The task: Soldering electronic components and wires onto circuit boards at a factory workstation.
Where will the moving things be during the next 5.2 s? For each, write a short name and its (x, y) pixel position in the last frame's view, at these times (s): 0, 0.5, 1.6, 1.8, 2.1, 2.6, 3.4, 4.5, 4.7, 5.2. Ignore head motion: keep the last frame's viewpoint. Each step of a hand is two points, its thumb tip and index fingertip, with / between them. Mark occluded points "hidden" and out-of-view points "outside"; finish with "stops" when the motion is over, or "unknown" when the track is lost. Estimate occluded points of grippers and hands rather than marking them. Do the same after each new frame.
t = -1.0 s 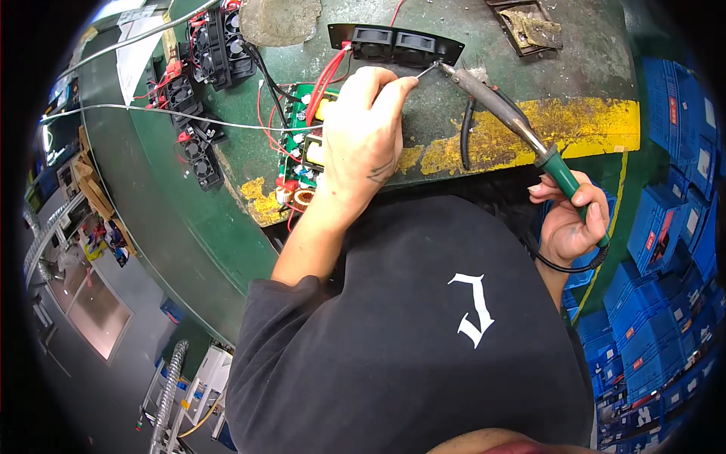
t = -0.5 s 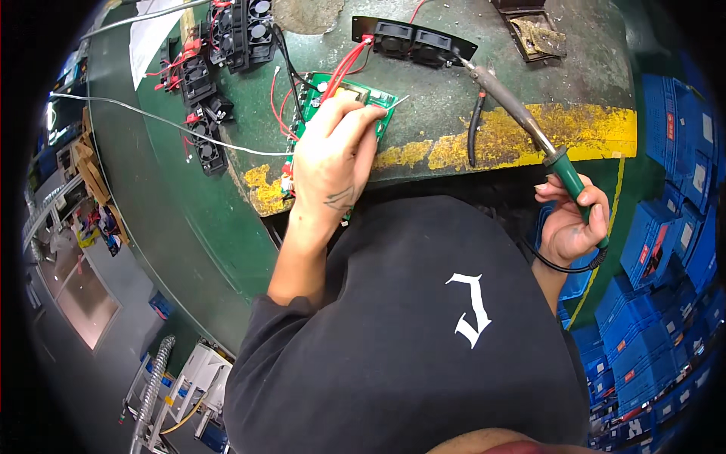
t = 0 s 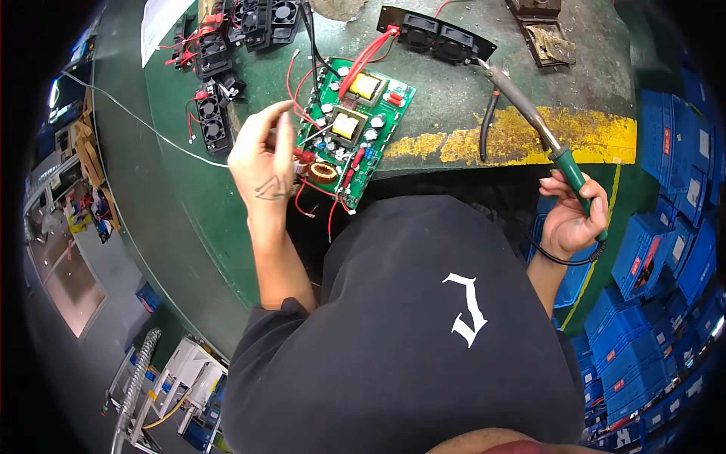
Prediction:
green-handled soldering iron: (551, 142) (567, 154) (574, 179) (576, 181) (570, 176) (572, 179) (524, 138) (484, 149) (520, 178) (484, 191)
silver solder wire: (195, 155) (230, 134) stops
green circuit board with wires: (349, 131) (349, 131) (349, 131) (350, 133) (369, 139) (352, 142) (352, 151) (362, 147) stops
black dual-fan panel: (437, 37) (437, 37) (437, 37) (437, 37) (439, 39) (439, 45) (449, 68) (430, 66) stops
left hand: (286, 117)/(285, 105) (294, 76)/(280, 62) (345, 51)/(340, 43) (357, 47)/(351, 42) (374, 55)/(364, 27) (360, 74)/(369, 60) (366, 94)/(379, 82) (405, 91)/(404, 84) (403, 89)/(403, 80) (405, 84)/(399, 79)
right hand: (601, 203)/(581, 186) (610, 224)/(590, 202) (605, 250)/(591, 229) (605, 252)/(591, 230) (600, 245)/(586, 225) (594, 238)/(580, 222) (531, 196)/(523, 176) (467, 204)/(470, 187) (500, 248)/(503, 218) (508, 259)/(497, 241)

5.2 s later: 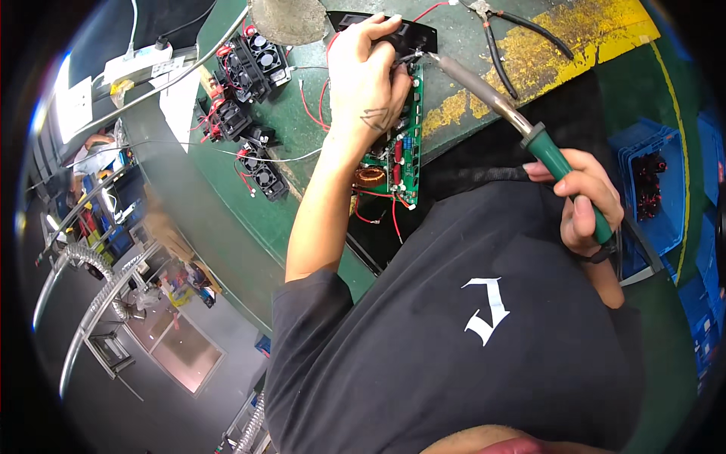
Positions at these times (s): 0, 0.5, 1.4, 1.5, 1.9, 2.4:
green-handled soldering iron: (525, 129) (516, 113) (506, 122) (510, 123) (510, 116) (521, 103)
green circuit board with wires: (391, 143) (391, 141) (398, 134) (400, 133) (400, 134) (403, 127)
black dual-fan panel: (399, 35) (400, 36) (395, 21) (392, 17) stops
left hand: (401, 66)/(390, 64) (398, 67)/(394, 56) (403, 55)/(404, 42) (406, 55)/(407, 41) (407, 56)/(409, 42) (410, 50)/(413, 33)
right hand: (583, 198)/(565, 182) (577, 166)/(553, 155) (520, 193)/(531, 169) (529, 189)/(535, 172) (547, 179)/(543, 168) (566, 158)/(559, 152)

